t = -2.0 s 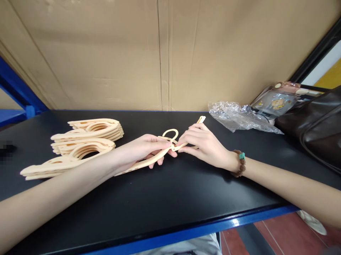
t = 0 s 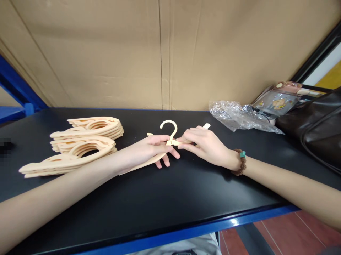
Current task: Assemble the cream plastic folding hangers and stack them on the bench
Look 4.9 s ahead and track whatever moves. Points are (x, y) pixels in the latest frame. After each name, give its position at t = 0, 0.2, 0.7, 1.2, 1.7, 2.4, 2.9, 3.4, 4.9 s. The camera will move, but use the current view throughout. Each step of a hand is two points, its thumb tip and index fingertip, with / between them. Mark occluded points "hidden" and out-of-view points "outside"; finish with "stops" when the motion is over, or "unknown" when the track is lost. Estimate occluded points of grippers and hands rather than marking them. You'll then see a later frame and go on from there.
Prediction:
cream plastic folding hanger with hook: (172, 143) (171, 143) (172, 143) (172, 143) (172, 143) (187, 144) (187, 140) (187, 133) (188, 134)
small curved cream hanger clip piece: (157, 135) (157, 135) (157, 135) (157, 135) (157, 135) (157, 135) (157, 135) (157, 135) (172, 139)
left hand: (178, 147)/(181, 148) (178, 147)/(181, 148) (179, 147)/(181, 150) (180, 147)/(182, 150) (178, 147)/(179, 151) (176, 152)/(179, 153) (174, 149)/(178, 143) (172, 147)/(170, 125) (169, 141)/(171, 136)
right hand: (179, 145)/(185, 148) (179, 146)/(183, 147) (180, 146)/(183, 146) (178, 149)/(181, 145) (178, 149)/(177, 143) (187, 140)/(180, 132) (182, 142)/(178, 142) (187, 133)/(183, 137) (184, 139)/(182, 140)

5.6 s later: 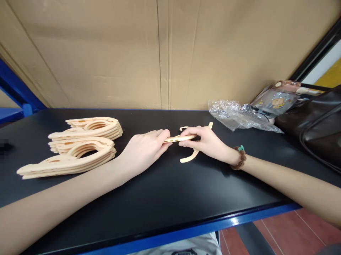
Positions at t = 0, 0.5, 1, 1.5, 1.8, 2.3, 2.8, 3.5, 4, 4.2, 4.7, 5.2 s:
cream plastic folding hanger with hook: (189, 137) (189, 138) (190, 136) (190, 133) (190, 133) (190, 138) (191, 131) (192, 133) (190, 132) (187, 133) (183, 135) (181, 137)
small curved cream hanger clip piece: (168, 140) (170, 137) (167, 140) (171, 137) (171, 137) (166, 141) (168, 133) (174, 135) (173, 140) (167, 137) (163, 140) (164, 140)
left hand: (168, 142)/(164, 144) (163, 141)/(168, 139) (168, 142)/(156, 146) (165, 137)/(160, 141) (166, 138)/(161, 140) (168, 143)/(167, 132) (169, 139)/(166, 131) (177, 143)/(174, 142) (175, 142)/(169, 148) (169, 138)/(164, 145) (164, 139)/(157, 147) (174, 140)/(156, 150)
right hand: (180, 144)/(178, 144) (179, 144)/(180, 146) (180, 142)/(181, 144) (181, 136)/(180, 138) (181, 137)/(180, 139) (179, 143)/(182, 145) (183, 133)/(188, 137) (181, 139)/(187, 145) (181, 138)/(184, 138) (181, 136)/(188, 138) (183, 133)/(189, 140) (182, 136)/(188, 143)

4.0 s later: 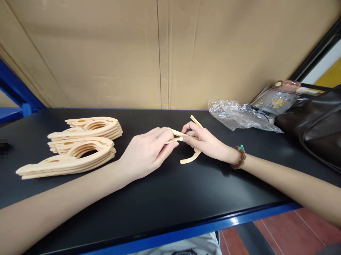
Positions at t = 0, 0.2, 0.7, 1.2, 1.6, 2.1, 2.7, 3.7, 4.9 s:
cream plastic folding hanger with hook: (190, 132) (187, 133) (182, 135) (181, 137) (181, 138) (180, 139) (180, 139) (182, 140) (183, 139)
small curved cream hanger clip piece: (173, 140) (167, 137) (162, 139) (164, 140) (163, 141) (164, 144) stops
left hand: (175, 142)/(169, 148) (169, 138)/(164, 145) (164, 139)/(156, 147) (174, 140)/(156, 149) (173, 141)/(157, 150) (174, 142)/(161, 149) (175, 144)/(160, 151) (174, 143)/(164, 153) (174, 145)/(162, 156)
right hand: (181, 137)/(184, 138) (181, 136)/(188, 138) (183, 133)/(189, 140) (181, 136)/(188, 143) (180, 137)/(186, 144) (180, 138)/(186, 145) (181, 139)/(187, 146) (180, 142)/(186, 149) (180, 143)/(185, 151)

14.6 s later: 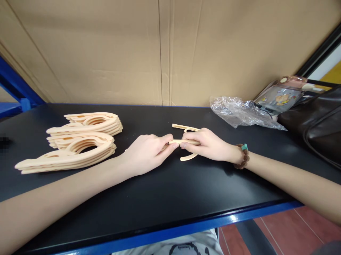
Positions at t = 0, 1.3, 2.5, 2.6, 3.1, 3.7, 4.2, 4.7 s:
cream plastic folding hanger with hook: (186, 140) (204, 133) (211, 138) (211, 138) (212, 138) (210, 138) (205, 140) (200, 139)
small curved cream hanger clip piece: (168, 144) (166, 135) (167, 144) (168, 145) (169, 145) hidden hidden hidden
left hand: (177, 144)/(165, 152) (173, 135)/(161, 144) (178, 146)/(161, 154) (177, 146)/(163, 155) (177, 146)/(166, 156) (178, 146)/(172, 145) (176, 149)/(171, 146) (171, 137)/(167, 139)
right hand: (181, 145)/(193, 150) (184, 139)/(187, 141) (184, 150)/(181, 150) (184, 150)/(181, 150) (184, 150)/(181, 150) (183, 150)/(183, 154) (182, 150)/(180, 154) (182, 140)/(185, 145)

